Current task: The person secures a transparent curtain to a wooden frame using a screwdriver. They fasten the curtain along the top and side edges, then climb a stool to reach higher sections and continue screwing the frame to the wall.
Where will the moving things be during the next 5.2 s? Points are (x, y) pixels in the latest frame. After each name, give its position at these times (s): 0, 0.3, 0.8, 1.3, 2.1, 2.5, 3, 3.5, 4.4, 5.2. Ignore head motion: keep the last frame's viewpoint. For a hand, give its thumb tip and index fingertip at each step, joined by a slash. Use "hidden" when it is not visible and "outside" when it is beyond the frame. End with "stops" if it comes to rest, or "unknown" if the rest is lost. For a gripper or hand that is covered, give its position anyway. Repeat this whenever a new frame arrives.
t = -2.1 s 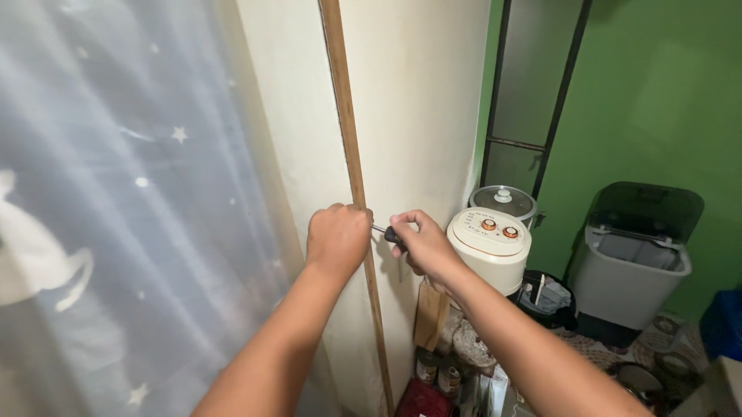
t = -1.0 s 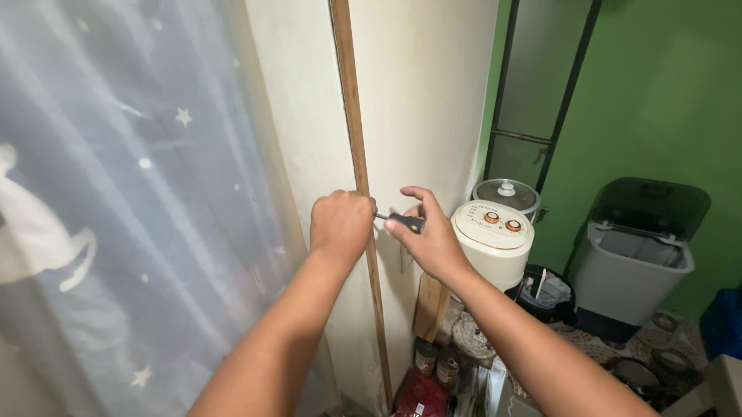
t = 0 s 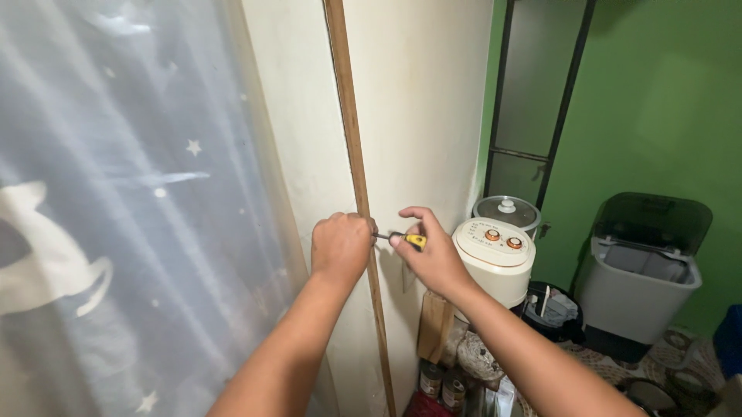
right hand: (394, 236)/(398, 219) (394, 237)/(392, 212) (396, 231)/(396, 214) (391, 238)/(395, 211) (395, 239)/(399, 199) (403, 237)/(401, 213) (407, 223)/(410, 205) (402, 229)/(414, 202) (403, 229)/(410, 211) (403, 232)/(410, 216)

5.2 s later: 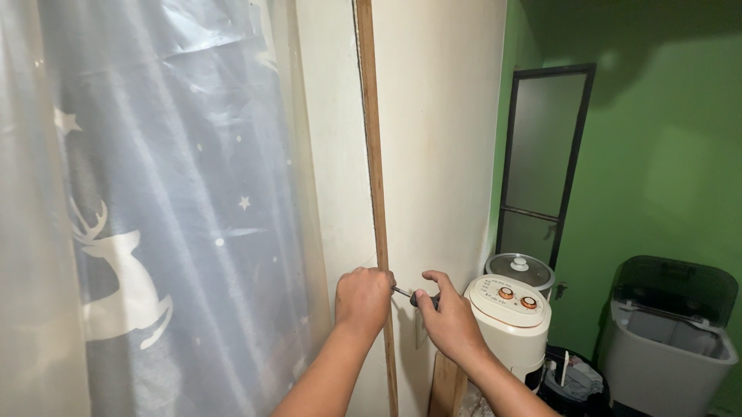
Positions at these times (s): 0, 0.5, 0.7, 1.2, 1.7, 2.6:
black and yellow screwdriver: (415, 298) (414, 298) (415, 297) (417, 297) (417, 300) (434, 312)
right hand: (418, 291)/(426, 276) (417, 293)/(424, 277) (415, 294)/(423, 273) (422, 291)/(428, 270) (421, 300)/(429, 275) (428, 316)/(434, 302)

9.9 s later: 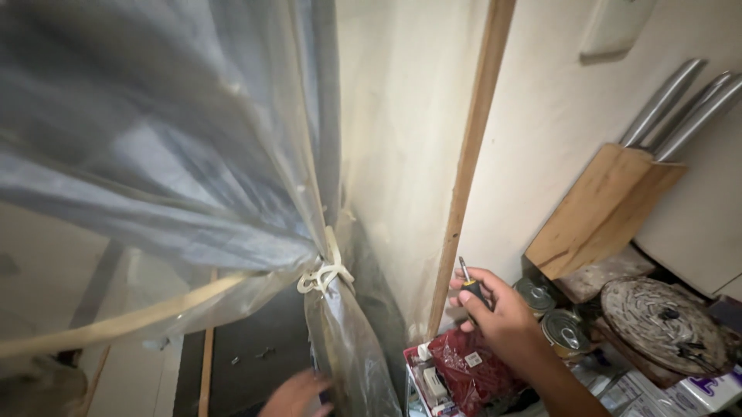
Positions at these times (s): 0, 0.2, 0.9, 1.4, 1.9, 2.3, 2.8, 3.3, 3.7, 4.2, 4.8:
black and yellow screwdriver: (473, 288) (489, 288) (509, 256) (495, 241) (493, 232) (492, 243) (482, 232) (483, 226) (482, 234) (481, 226) (477, 227)
right hand: (464, 296)/(456, 278) (482, 298)/(474, 275) (498, 270)/(496, 248) (491, 245)/(484, 232) (499, 224)/(488, 218) (496, 225)/(485, 221) (486, 223)/(476, 220) (478, 228)/(476, 216) (492, 225)/(478, 218) (481, 229)/(481, 212) (470, 230)/(480, 218)

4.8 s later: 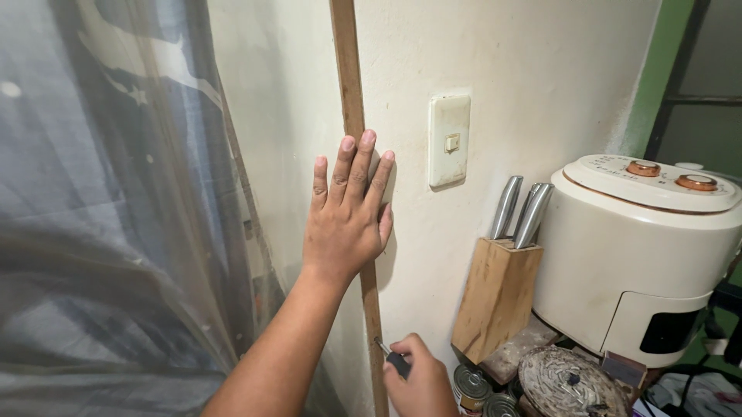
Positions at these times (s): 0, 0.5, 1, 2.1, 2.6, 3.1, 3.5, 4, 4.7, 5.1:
black and yellow screwdriver: (394, 359) (397, 356) (401, 355) (406, 352) (408, 352) (405, 345) (407, 349) (401, 347) (403, 359) (392, 375)
left hand: (385, 205)/(389, 151) (385, 206)/(388, 151) (391, 203)/(392, 148) (391, 196)/(393, 144) (393, 196)/(393, 143) (392, 196)/(393, 144) (393, 197)/(393, 145) (399, 227)/(393, 179) (388, 328)/(391, 344) (375, 330)/(382, 337)
right hand: (388, 363)/(396, 349) (394, 356)/(399, 355) (408, 350)/(405, 350) (407, 353)/(413, 341) (401, 360)/(401, 342) (404, 368)/(398, 348) (406, 357)/(409, 335) (402, 349)/(414, 306) (402, 365)/(414, 337) (390, 382)/(390, 358)

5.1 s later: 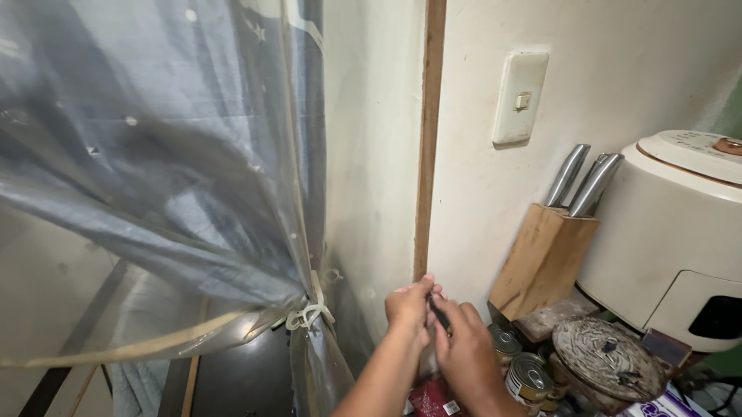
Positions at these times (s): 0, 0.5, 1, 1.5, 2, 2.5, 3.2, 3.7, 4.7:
right hand: (436, 321)/(440, 301) (437, 335)/(442, 308) (439, 327)/(443, 310) (440, 320)/(441, 308) (444, 319)/(446, 303) (439, 320)/(439, 306) (435, 327)/(445, 316) (436, 327)/(447, 315) (432, 335)/(436, 314)

